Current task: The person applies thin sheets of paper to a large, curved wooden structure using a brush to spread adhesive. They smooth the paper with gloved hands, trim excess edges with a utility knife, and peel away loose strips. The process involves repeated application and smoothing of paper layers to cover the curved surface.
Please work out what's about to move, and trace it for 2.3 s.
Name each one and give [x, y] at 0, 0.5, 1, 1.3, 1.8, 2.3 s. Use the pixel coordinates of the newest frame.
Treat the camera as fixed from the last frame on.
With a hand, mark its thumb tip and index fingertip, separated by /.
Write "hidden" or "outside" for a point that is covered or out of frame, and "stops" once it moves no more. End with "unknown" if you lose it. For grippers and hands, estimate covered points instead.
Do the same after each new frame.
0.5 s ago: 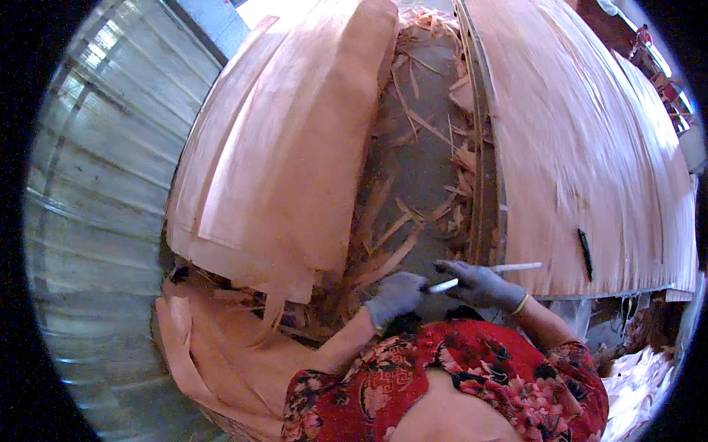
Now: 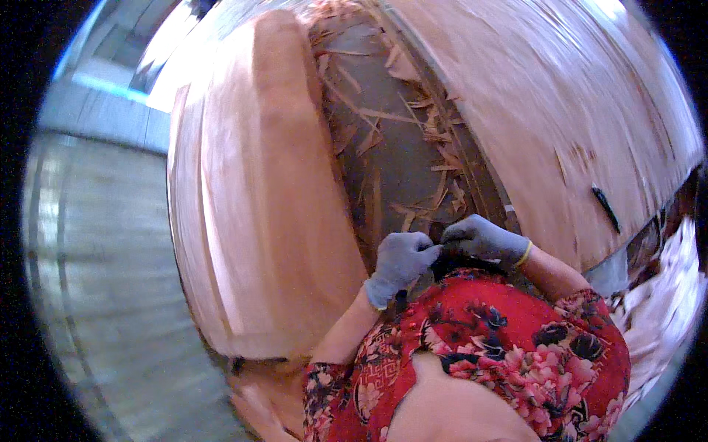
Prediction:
white paper tape strip: [441, 246] [535, 183] [567, 227] [526, 204] [539, 293] [537, 294]
left hand: [442, 245]/[429, 246] [432, 134]/[414, 92] [513, 171]/[527, 144] [515, 191]/[530, 159] [534, 185]/[545, 144] [539, 196]/[548, 148]
right hand: [452, 249]/[449, 246] [604, 193]/[594, 210] [577, 241]/[570, 243] [529, 209]/[540, 225] [532, 209]/[541, 222] [557, 241]/[552, 246]

